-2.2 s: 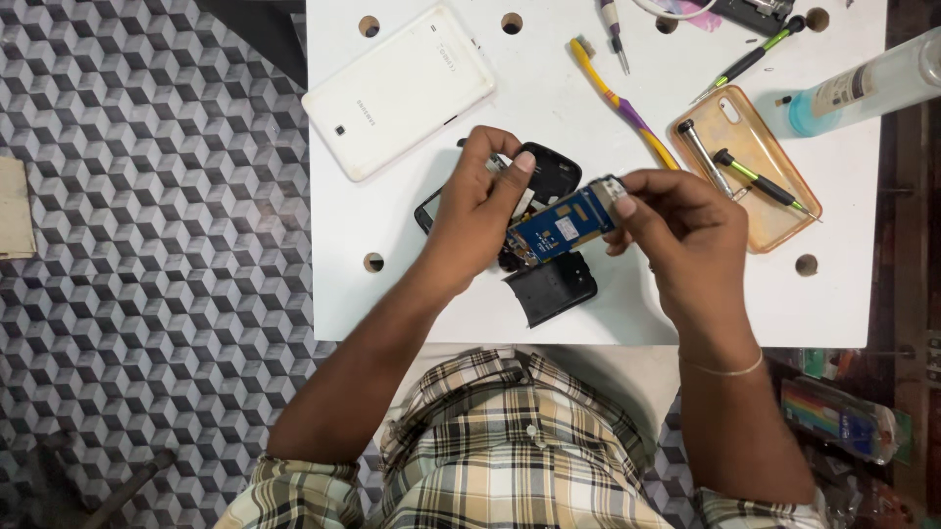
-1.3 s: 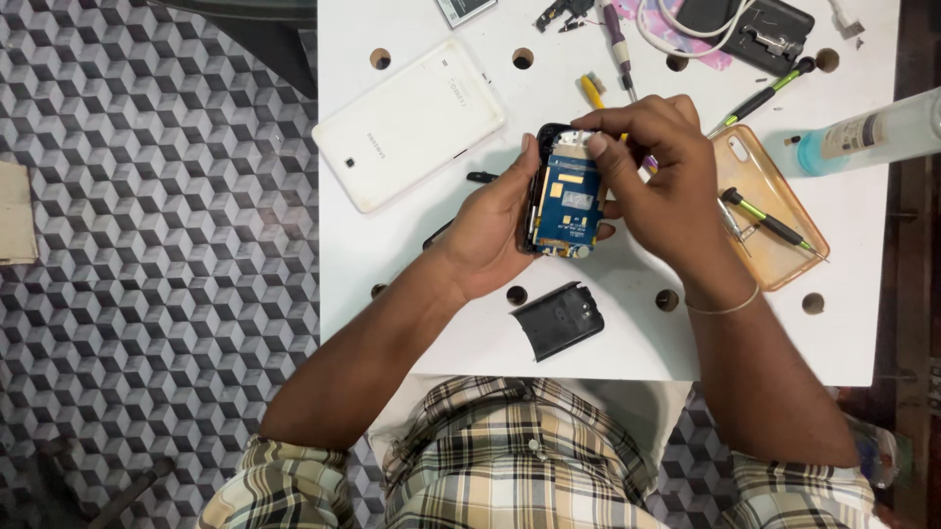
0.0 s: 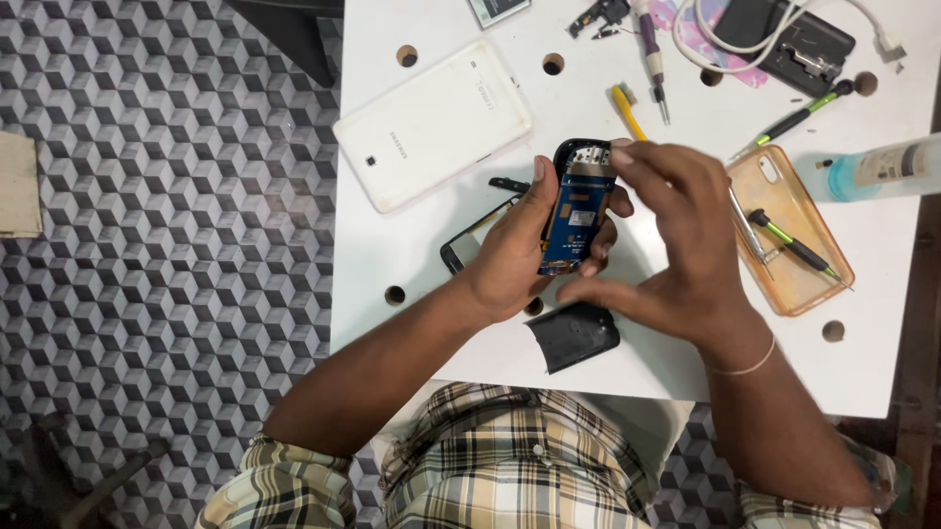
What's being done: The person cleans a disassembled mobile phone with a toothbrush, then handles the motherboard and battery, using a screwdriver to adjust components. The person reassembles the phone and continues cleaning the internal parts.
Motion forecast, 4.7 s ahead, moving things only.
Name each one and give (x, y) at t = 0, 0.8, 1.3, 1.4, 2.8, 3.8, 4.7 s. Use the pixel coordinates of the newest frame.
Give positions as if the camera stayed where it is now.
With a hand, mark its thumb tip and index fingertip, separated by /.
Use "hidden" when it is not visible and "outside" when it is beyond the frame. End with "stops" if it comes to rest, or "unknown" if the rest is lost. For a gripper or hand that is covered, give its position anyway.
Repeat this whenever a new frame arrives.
blue phone motherboard: (578, 210) (583, 222) (580, 228) (580, 230) (573, 200) (562, 180) (546, 174)
black phone housing frame: (570, 203) (580, 204) (573, 209) (574, 210) (573, 192) (562, 170) (549, 162)
yellow and purple toothbrush: (637, 129) (637, 129) (637, 129) (637, 129) (637, 129) (637, 129) (651, 166)
left hand: (534, 161)/(614, 194) (557, 172)/(630, 145) (551, 182)/(624, 150) (551, 182)/(624, 150) (566, 178)/(596, 156) (566, 158)/(583, 142) (546, 149)/(567, 136)
right hand: (561, 292)/(622, 162) (560, 284)/(615, 190) (553, 288)/(597, 197) (552, 288)/(596, 197) (537, 269)/(592, 179) (731, 256)/(744, 233) (656, 182)/(674, 170)

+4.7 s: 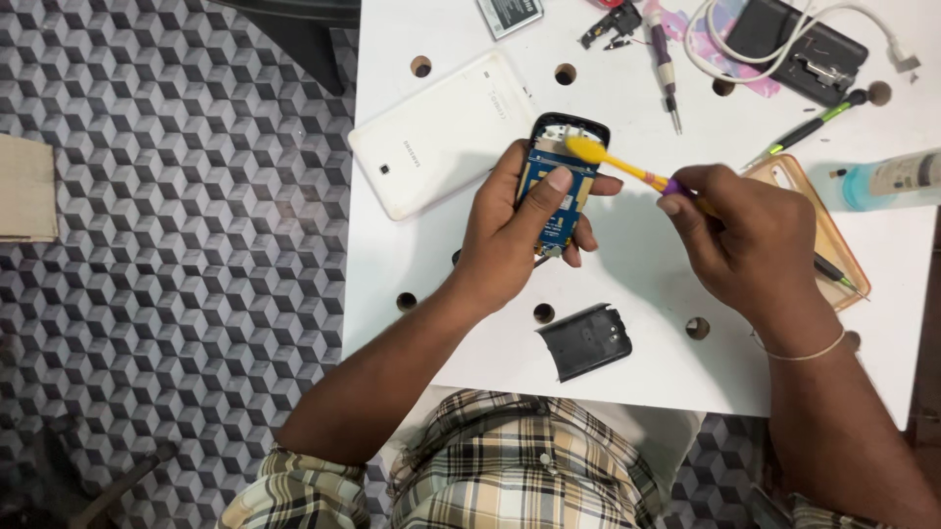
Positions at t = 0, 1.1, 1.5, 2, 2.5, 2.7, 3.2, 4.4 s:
blue phone motherboard: (556, 194) (587, 224) (609, 241) (601, 237) (598, 236) (591, 236) (592, 240) (603, 245)
black phone housing frame: (559, 182) (593, 216) (613, 233) (605, 229) (602, 228) (596, 228) (597, 231) (608, 237)
yellow and purple toothbrush: (659, 182) (720, 216) (686, 231) (694, 227) (739, 218) (711, 225) (700, 227) (673, 229)
left hand: (555, 170)/(576, 157) (602, 228)/(627, 206) (608, 238)/(632, 217) (603, 232)/(627, 209) (600, 232)/(623, 218) (594, 228)/(617, 217) (596, 233)/(618, 216) (601, 234)/(624, 214)
right hand: (664, 201)/(682, 190) (714, 215)/(732, 203) (702, 226)/(719, 212) (705, 222)/(725, 210) (698, 236)/(721, 231) (733, 229)/(749, 220) (720, 227)/(745, 220) (706, 239)/(727, 232)

